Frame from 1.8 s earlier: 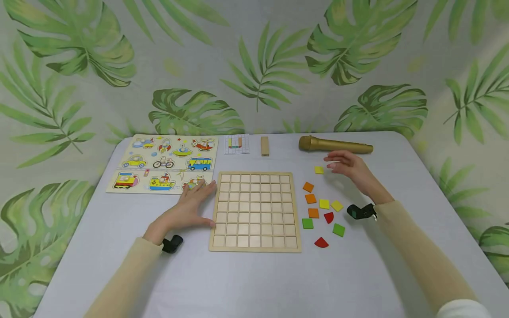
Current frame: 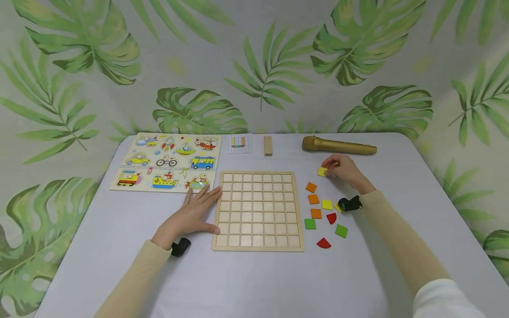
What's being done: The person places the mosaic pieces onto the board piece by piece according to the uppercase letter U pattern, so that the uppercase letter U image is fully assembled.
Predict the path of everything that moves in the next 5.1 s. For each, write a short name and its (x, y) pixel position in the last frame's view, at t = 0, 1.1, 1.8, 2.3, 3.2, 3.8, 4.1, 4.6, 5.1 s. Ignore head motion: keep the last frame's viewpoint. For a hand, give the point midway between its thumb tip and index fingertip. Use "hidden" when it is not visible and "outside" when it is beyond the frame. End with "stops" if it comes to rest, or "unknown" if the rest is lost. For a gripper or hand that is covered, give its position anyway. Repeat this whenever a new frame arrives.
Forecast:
yellow square tile: (322, 171) (262, 179) (238, 184) stops
right hand: (326, 169) (267, 175) (243, 181) (244, 182) (296, 173) (327, 183) (332, 191) (329, 200) (328, 203)

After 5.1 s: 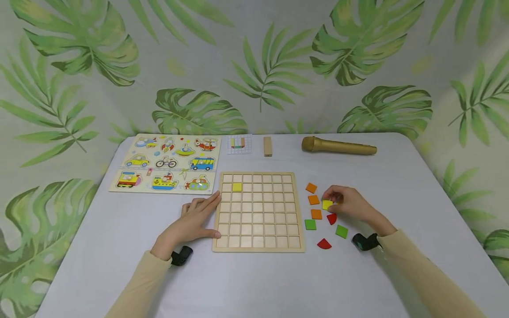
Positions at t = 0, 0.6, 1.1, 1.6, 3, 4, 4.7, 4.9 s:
yellow square tile: (327, 205) (325, 204) (305, 196) (275, 192) (237, 195) stops
right hand: (328, 204) (325, 200) (307, 192) (277, 188) (239, 191) (255, 187) (303, 188) (320, 190)

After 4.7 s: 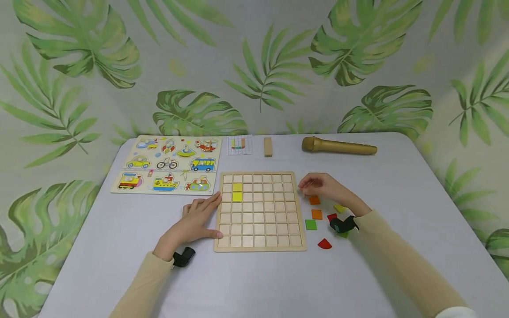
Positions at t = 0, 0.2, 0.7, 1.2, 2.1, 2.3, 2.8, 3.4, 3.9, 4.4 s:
yellow square tile: (340, 208) (340, 208) (340, 208) (340, 207) (339, 205) (334, 203) (307, 199) (267, 202) (244, 203) (236, 205)
right hand: (303, 189) (320, 190) (343, 194) (341, 201) (340, 202) (335, 198) (309, 196) (270, 198) (247, 200) (240, 202)

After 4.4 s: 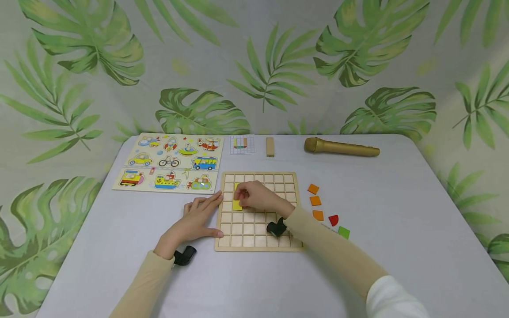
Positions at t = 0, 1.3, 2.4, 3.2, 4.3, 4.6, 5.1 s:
red quarter-circle tile: (334, 219) (334, 219) (334, 219) (335, 220) (303, 212) (286, 212) (256, 214)
right hand: (242, 201) (284, 197) (333, 211) (333, 218) (304, 209) (289, 209) (260, 210)

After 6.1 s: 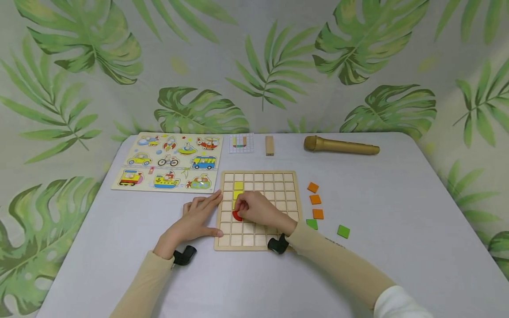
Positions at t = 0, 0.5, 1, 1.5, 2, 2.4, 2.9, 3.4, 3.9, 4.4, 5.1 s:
green square tile: (313, 223) (313, 223) (313, 223) (313, 223) (313, 223) (313, 223) (312, 224) (312, 225) (306, 219) (282, 216) (251, 215)
right hand: (242, 211) (245, 210) (276, 198) (304, 199) (313, 208) (313, 217) (313, 222) (313, 224) (307, 216) (283, 212) (253, 212)

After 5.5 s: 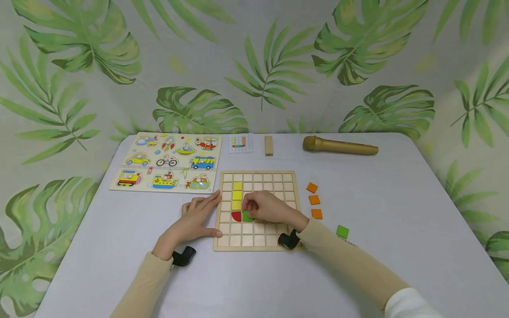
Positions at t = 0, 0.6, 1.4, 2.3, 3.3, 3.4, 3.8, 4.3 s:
green square tile: (342, 231) (342, 231) (342, 231) (342, 231) (342, 230) (342, 231) (341, 231) (324, 224)
right hand: (249, 213) (250, 212) (285, 209) (337, 213) (341, 228) (342, 228) (342, 227) (324, 218)

